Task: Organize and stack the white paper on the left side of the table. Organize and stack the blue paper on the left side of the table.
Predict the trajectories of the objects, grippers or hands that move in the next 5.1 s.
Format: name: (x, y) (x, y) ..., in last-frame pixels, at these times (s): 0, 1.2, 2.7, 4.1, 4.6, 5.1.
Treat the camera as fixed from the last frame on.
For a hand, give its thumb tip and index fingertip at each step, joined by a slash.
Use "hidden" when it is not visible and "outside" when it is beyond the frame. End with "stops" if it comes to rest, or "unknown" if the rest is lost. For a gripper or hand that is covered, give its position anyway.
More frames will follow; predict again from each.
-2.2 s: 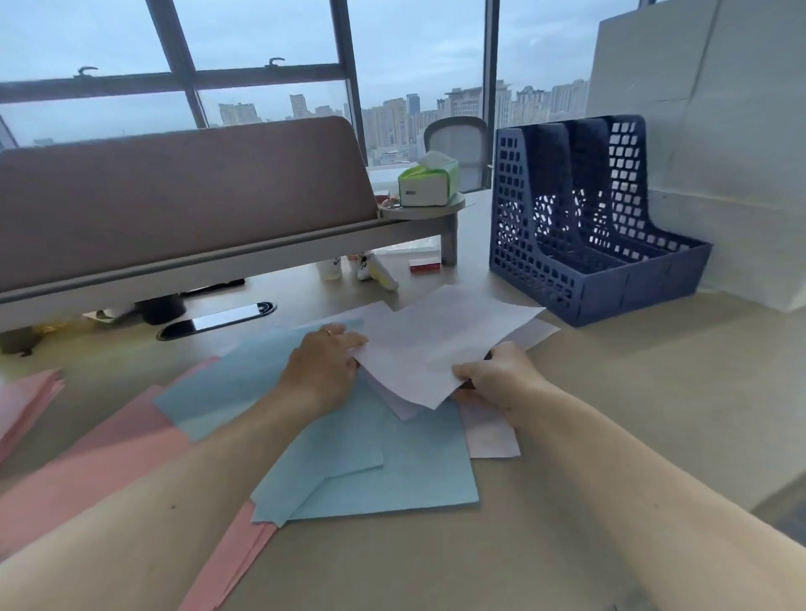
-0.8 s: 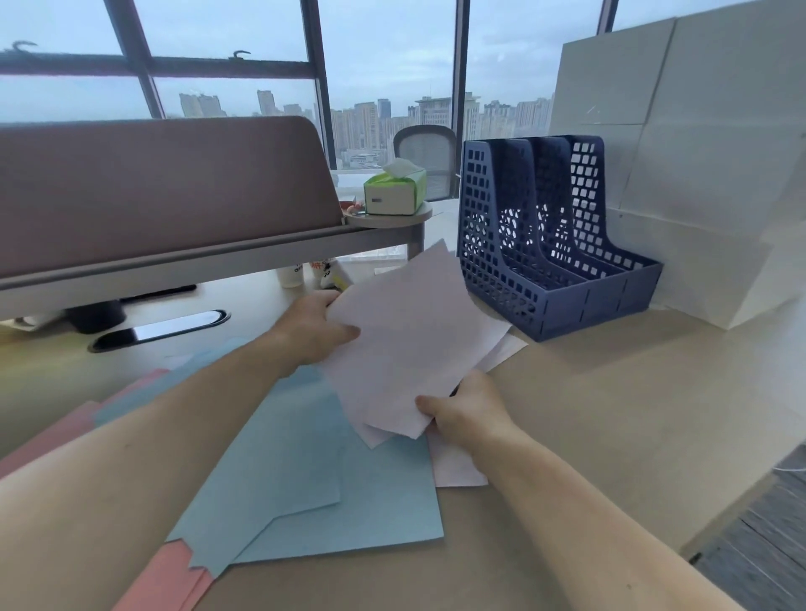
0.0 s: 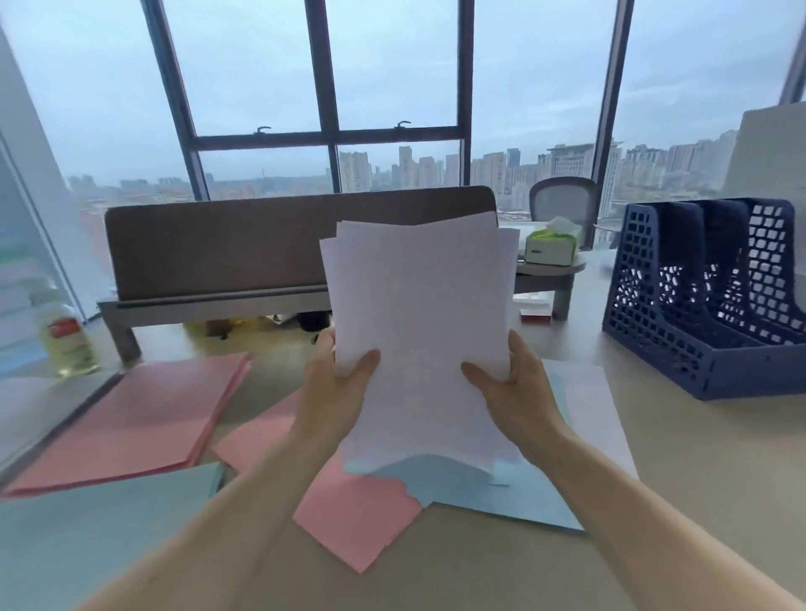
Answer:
white paper sheets: (422, 340) (33, 421) (23, 412) stops
blue paper sheets: (485, 485) (485, 485) (485, 485) (480, 437) (477, 430) (482, 426)
left hand: (376, 352)/(364, 334) outside (96, 432)/(107, 410) (418, 429)/(394, 423) (416, 427)/(396, 422) (418, 427)/(410, 415)
right hand: (466, 366)/(473, 334) outside (132, 426)/(175, 406) (458, 454)/(475, 422) (462, 446)/(479, 424) (464, 446)/(478, 427)

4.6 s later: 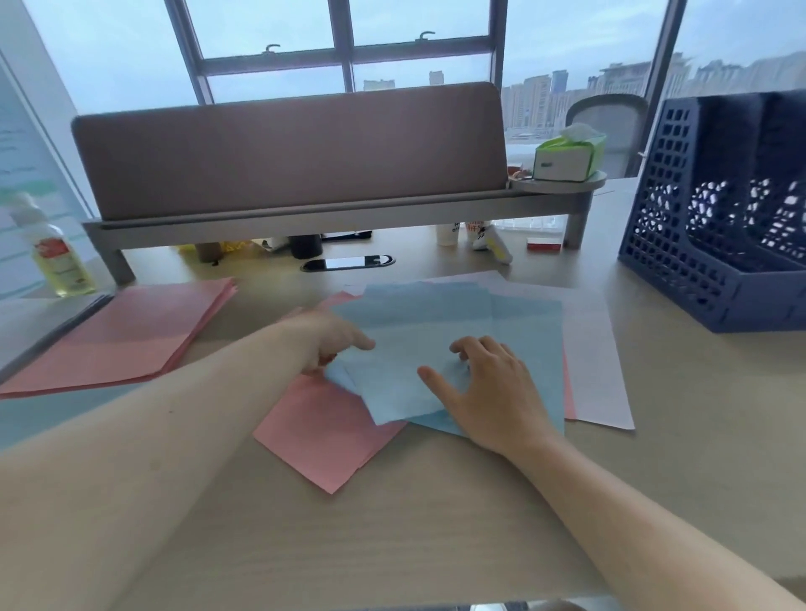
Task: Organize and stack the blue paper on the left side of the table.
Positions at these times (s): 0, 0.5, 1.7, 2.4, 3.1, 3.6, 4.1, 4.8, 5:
blue paper sheets: (441, 350) (445, 347) (471, 366) (459, 315) (358, 255) (375, 287) (214, 292) (92, 417) (101, 439)
left hand: (383, 348)/(365, 343) (386, 348)/(380, 337) (426, 351)/(420, 336) (399, 330)/(413, 314) (300, 285)/(251, 248) (285, 321)/(290, 295) (114, 378)/(124, 348) outside outside
right hand: (424, 367)/(451, 347) (426, 366)/(449, 351) (568, 318)/(560, 324) (542, 321)/(574, 301) (398, 282)/(433, 241) (410, 321)/(425, 301) (225, 371)/(216, 354) (76, 430)/(75, 410) (91, 453)/(87, 433)

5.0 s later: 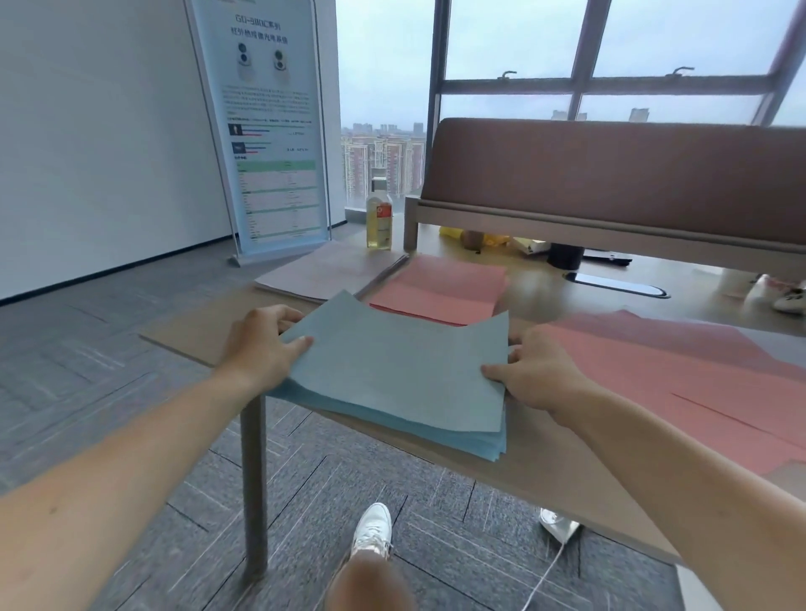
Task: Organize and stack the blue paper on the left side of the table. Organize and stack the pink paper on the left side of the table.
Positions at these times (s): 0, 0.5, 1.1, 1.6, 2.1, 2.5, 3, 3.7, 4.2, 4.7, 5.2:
blue paper sheets: (401, 363) (406, 369) (357, 367) stops
pink paper sheets: (686, 378) (686, 378) (686, 378) (762, 390) (780, 390) (771, 391) (721, 387) (700, 383) (749, 369) (755, 377) (767, 374)
left hand: (313, 337)/(303, 320) (317, 351)/(301, 334) (520, 362)/(504, 331) (800, 498)/(712, 409) (780, 474)/(710, 407) (770, 455)/(700, 378) (628, 372)/(619, 355) (680, 410)/(650, 382) (771, 443)/(740, 379) (795, 436)/(767, 416) outside/(774, 422)
right hand: (485, 370)/(482, 355) (463, 376)/(473, 372) (590, 371)/(606, 350) outside outside outside (753, 373)/(743, 384) (733, 418)/(774, 399) (772, 361)/(769, 351) outside outside

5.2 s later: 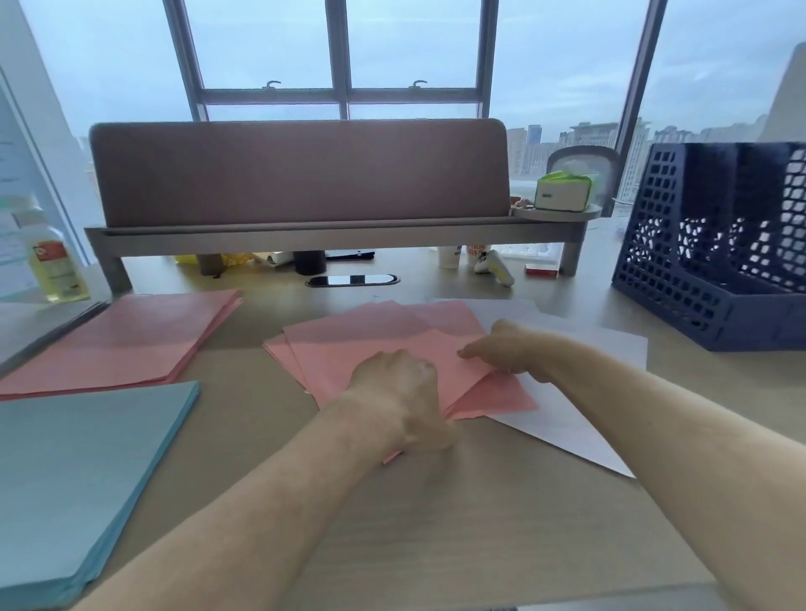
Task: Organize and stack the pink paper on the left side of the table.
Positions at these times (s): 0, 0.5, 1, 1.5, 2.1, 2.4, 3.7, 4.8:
pink paper sheets: (393, 353) (429, 356) (430, 352) (423, 347) (433, 363) (403, 327) (177, 286) (147, 343)
left hand: (454, 418)/(424, 391) (395, 371)/(425, 354) (432, 367)/(427, 368) (465, 392)/(434, 363) (432, 439)/(432, 397) (324, 322)/(294, 315) (74, 307)/(75, 299) (68, 347)/(61, 335)
right hand: (459, 352)/(478, 349) (496, 301)/(500, 334) (492, 304)/(501, 345) (486, 302)/(500, 335) (487, 370)/(479, 356) (468, 332)/(451, 286) (238, 286)/(229, 287) (167, 334)/(196, 326)

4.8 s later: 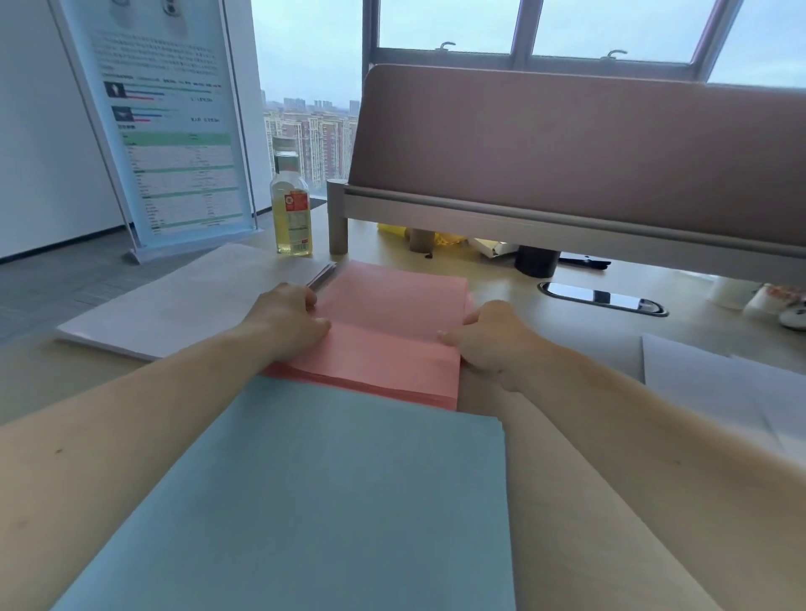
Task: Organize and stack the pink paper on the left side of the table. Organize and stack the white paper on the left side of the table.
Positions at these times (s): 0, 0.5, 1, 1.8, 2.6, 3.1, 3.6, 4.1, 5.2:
white paper sheets: (730, 391) (730, 391) (782, 468) (689, 430) (676, 326) (658, 294) (685, 310) (591, 271) (250, 303)
left hand: (328, 320)/(315, 302) (509, 325)/(484, 303) outside outside/(794, 478) outside outside/(770, 349) outside (583, 333)/(599, 323) (140, 292)/(124, 285)
right hand: (431, 333)/(451, 326) (592, 352)/(607, 328) outside outside outside outside outside outside (243, 302)/(254, 300)

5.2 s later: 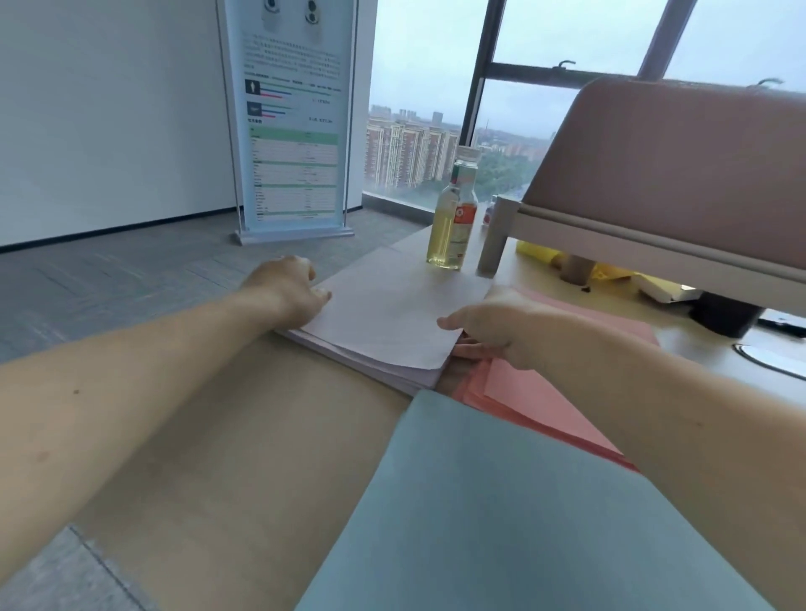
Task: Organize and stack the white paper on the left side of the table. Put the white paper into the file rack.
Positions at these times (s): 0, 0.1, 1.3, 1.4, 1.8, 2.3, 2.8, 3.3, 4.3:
thick white paper stack: (378, 368) (376, 364) (371, 250) (399, 213) outside hidden hidden hidden hidden
left hand: (331, 291)/(311, 280) (332, 300)/(303, 301) (320, 226)/(330, 208) (328, 188)/(336, 163) (751, 259)/(804, 138) outside unknown
right hand: (440, 319)/(450, 319) (433, 314)/(451, 314) (417, 251)/(437, 284) (437, 222)/(446, 266) outside unknown

